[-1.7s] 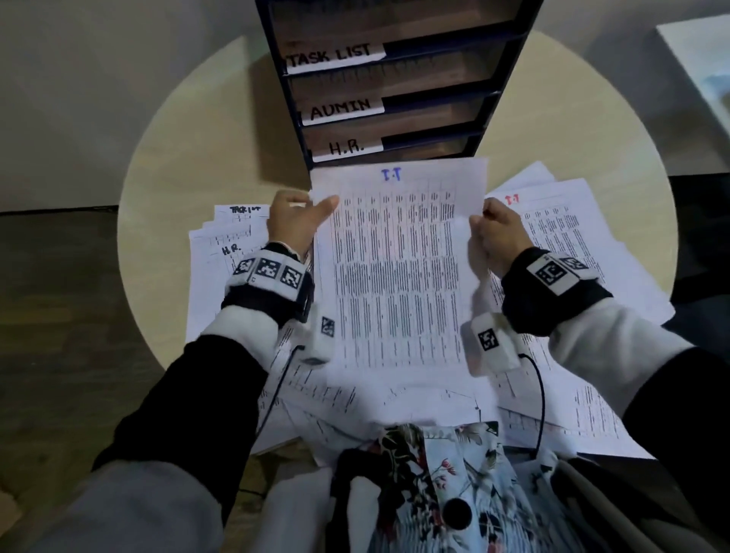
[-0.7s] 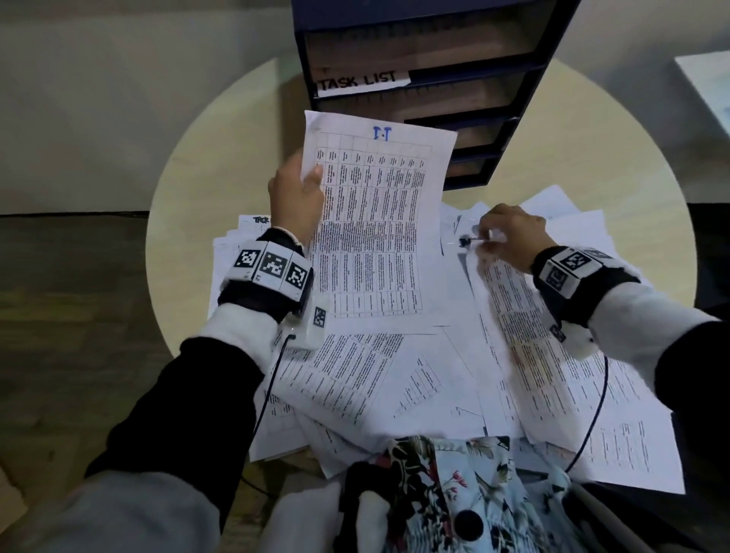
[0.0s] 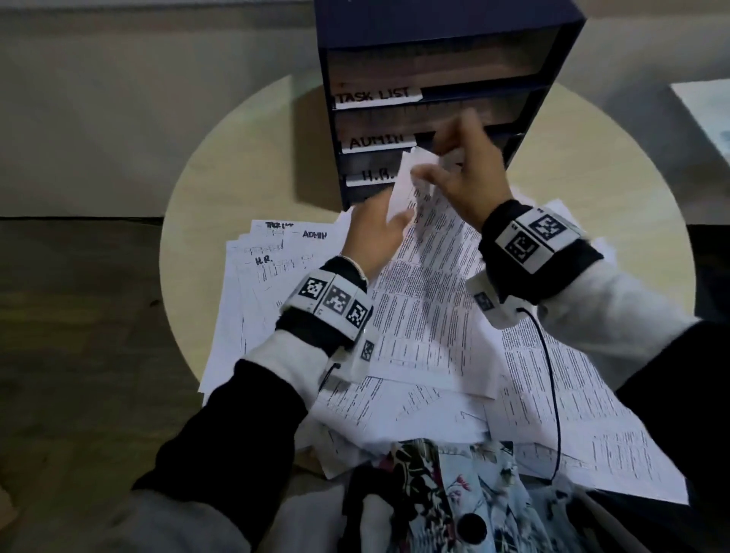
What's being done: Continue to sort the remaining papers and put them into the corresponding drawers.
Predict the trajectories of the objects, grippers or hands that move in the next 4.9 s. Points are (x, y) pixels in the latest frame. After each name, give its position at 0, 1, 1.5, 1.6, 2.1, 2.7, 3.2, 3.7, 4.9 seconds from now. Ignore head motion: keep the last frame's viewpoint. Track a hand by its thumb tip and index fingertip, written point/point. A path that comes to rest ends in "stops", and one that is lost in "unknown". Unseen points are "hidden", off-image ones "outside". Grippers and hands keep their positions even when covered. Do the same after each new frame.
printed sheet marked I.T in red: (431, 285) (433, 132) (424, 221) (425, 260) (426, 255) (422, 198) hidden hidden hidden
printed sheet marked ADMIN: (354, 399) (354, 399) (354, 399) (354, 399) (354, 399) (354, 399) (354, 399) (354, 399) (434, 345)
left hand: (411, 205)/(413, 191) (369, 120)/(351, 108) (377, 171)/(361, 175) (381, 210)/(363, 212) (375, 212)/(367, 224) (373, 211)/(357, 208) (366, 207)/(377, 213) (369, 207)/(379, 203) (395, 255)/(394, 257)
right hand: (413, 167)/(433, 147) (513, 85)/(542, 75) (502, 152)/(509, 144) (492, 197)/(497, 188) (477, 275)/(476, 267) (476, 211)/(468, 202) (469, 195)/(465, 188) (468, 194)/(463, 189) (437, 273)/(448, 248)

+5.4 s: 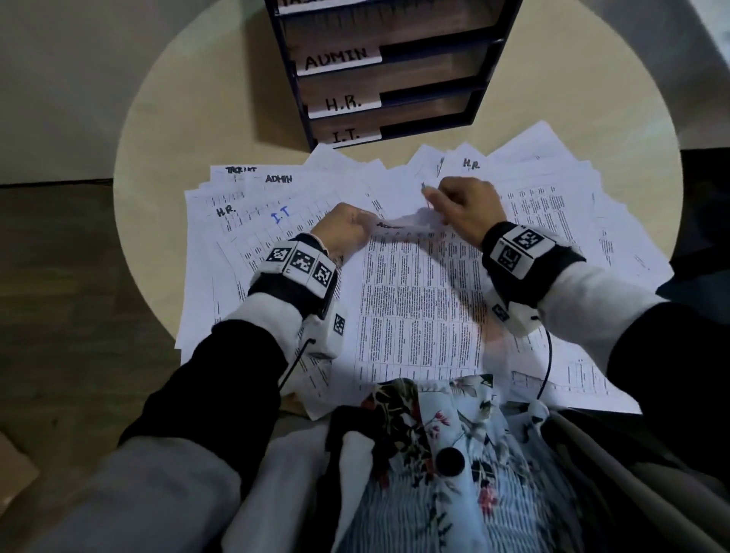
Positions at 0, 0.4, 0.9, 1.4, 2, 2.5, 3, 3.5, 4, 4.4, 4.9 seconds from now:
printed sheet marked ADMIN: (420, 306) (425, 310) (434, 295) (450, 165) (416, 69) (406, 116) (422, 109) (420, 196) (403, 132) (400, 69) hidden
printed sheet with smudged ADMIN heading: (542, 222) (547, 298) (536, 262) outside hidden hidden hidden hidden hidden hidden hidden
left hand: (372, 226)/(382, 242) (382, 240)/(397, 243) (422, 204)/(414, 211) (412, 52)/(415, 59) outside outside (347, 45)/(333, 77) (338, 149)/(333, 142) (317, 54)/(308, 69) (313, 82)/(313, 87) (317, 68)/(319, 58)
right hand: (423, 189)/(437, 210) (458, 206)/(449, 179) (420, 149)/(424, 147) outside outside/(543, 14) (482, 45)/(523, 24) (491, 49)/(522, 36) (496, 106)/(501, 109) (470, 167)/(473, 146) (470, 67)/(464, 48) (462, 34)/(458, 21)

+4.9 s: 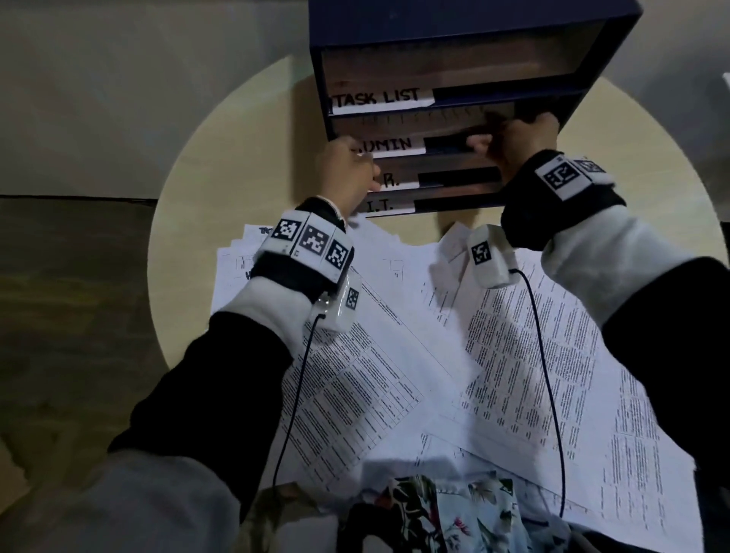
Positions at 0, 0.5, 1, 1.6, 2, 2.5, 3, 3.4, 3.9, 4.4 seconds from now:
printed sheet with blue I.T heading: (342, 376) (342, 376) (335, 373) (396, 340) (440, 299) (441, 266) (437, 317) (443, 275) (478, 216) (441, 300)
printed sheet marked I.T in blue: (405, 296) (405, 296) (405, 296) (458, 249) (441, 284) (421, 325) (415, 207) hidden hidden hidden
left hand: (361, 156)/(364, 144) (322, 210)/(337, 205) (331, 315)/(298, 256) (394, 245)/(402, 235) (364, 226)/(350, 214) (347, 259)/(358, 253) (359, 238)/(376, 243) (373, 220)/(372, 206) (412, 199)/(384, 184) (382, 261)/(380, 252)
right hand: (507, 132)/(504, 121) (471, 181)/(501, 144) (403, 309)/(400, 288) (436, 284)/(451, 270) (503, 262)/(509, 264) (499, 297)/(492, 297) (502, 283)/(506, 288) (533, 252)/(558, 231) (561, 209)/(587, 194) (525, 266)/(525, 244)

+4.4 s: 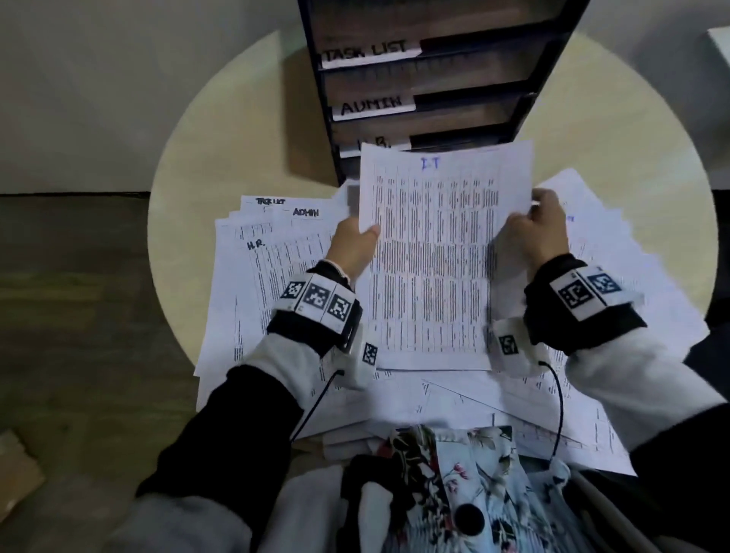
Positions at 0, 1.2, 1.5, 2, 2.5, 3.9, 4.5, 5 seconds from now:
printed sheet with blue I.T heading: (436, 257) (426, 171) hidden hidden hidden hidden hidden hidden
printed sheet marked H.R.: (279, 268) (279, 268) (279, 268) (279, 268) (279, 268) (447, 292) (454, 303) (440, 290)
left hand: (377, 221)/(375, 215) (372, 188)/(358, 187) (371, 187)/(372, 180) (365, 177)/(373, 172) (346, 266)/(330, 224) (388, 227)/(394, 227) (398, 225)/(395, 204) (388, 213)/(387, 209)
right hand: (516, 219)/(516, 198) (477, 188)/(475, 177) (473, 161)/(477, 147) (465, 160)/(464, 156) (417, 250)/(411, 245) (504, 260)/(500, 246) (511, 273)/(503, 250) (504, 274)/(501, 260)

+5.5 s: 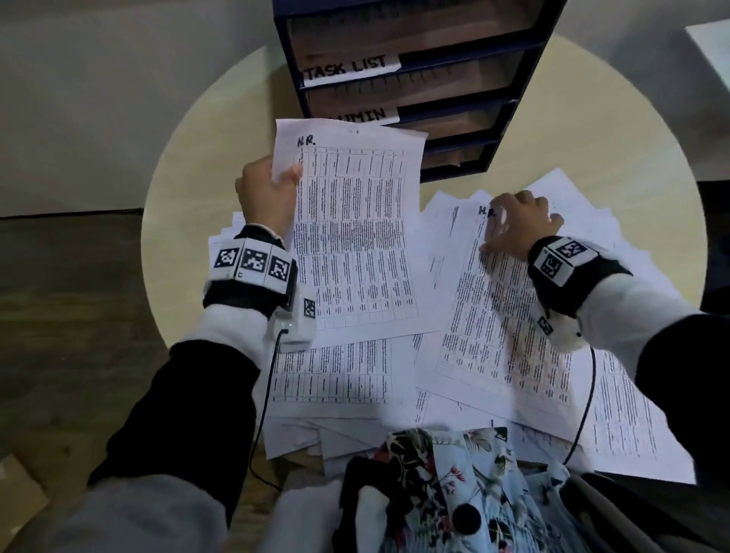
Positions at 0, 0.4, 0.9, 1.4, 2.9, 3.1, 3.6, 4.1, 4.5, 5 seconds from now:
printed sheet marked H.R.: (356, 234) (358, 240) (346, 221) hidden hidden hidden hidden hidden hidden hidden
printed sheet marked H.R.: (513, 314) (515, 329) (441, 287) (449, 293) (438, 266) (423, 259) (419, 205) (405, 153) hidden hidden
left hand: (294, 161)/(295, 161) (301, 169)/(295, 164) (330, 174)/(336, 186) (421, 222)/(416, 210) (368, 223)/(366, 217) (360, 218)/(357, 218) (351, 158)/(344, 166) (346, 176)/(348, 185) (350, 166)/(352, 157) (367, 170)/(350, 155)
right hand: (483, 245)/(494, 204) (485, 249)/(481, 231) (400, 181)/(404, 187) (422, 196)/(444, 172) (494, 219)/(500, 207) (491, 255)/(488, 259) (495, 261)/(486, 258) (464, 162)/(469, 152) (465, 134)/(468, 126) (446, 138)/(451, 130)

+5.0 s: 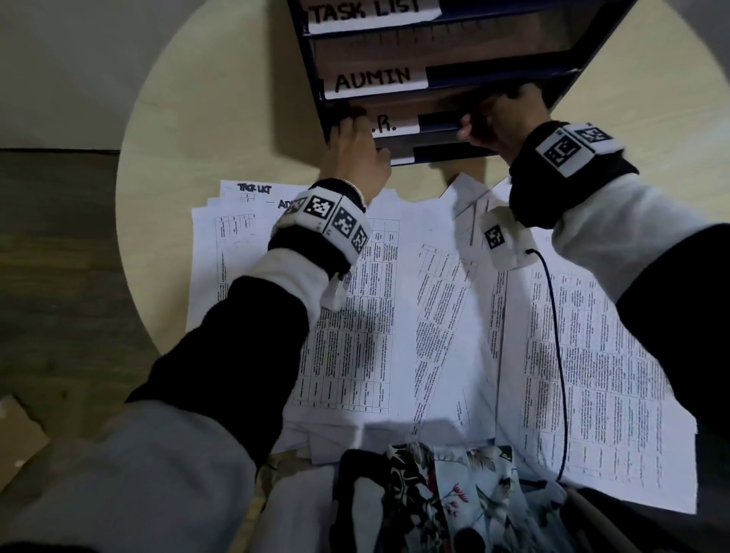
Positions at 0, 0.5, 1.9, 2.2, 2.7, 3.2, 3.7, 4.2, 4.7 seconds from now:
printed sheet marked ADMIN: (348, 319) (348, 319) (407, 321) (397, 289) (411, 316) (417, 339) (388, 345) (389, 318) (414, 355)
printed sheet with cursive Admin heading: (593, 365) (593, 365) (578, 370) (570, 376) (523, 351) (495, 361) (486, 360) (479, 354) (462, 352)
left hand: (381, 144)/(361, 122) (290, 218)/(262, 196) (345, 222)/(345, 221) (326, 192)/(328, 197) (372, 208)/(380, 186) (400, 229)/(401, 267) (360, 246)/(362, 245) (376, 258)/(376, 270) (419, 259)/(421, 267)
right hand: (479, 110)/(489, 102) (425, 229)/(432, 199) (512, 301)/(529, 239) (526, 291)/(522, 264) (480, 263)/(489, 260) (425, 264)/(435, 243) (428, 295)/(415, 290) (445, 281)/(438, 264) (422, 248)/(432, 239)

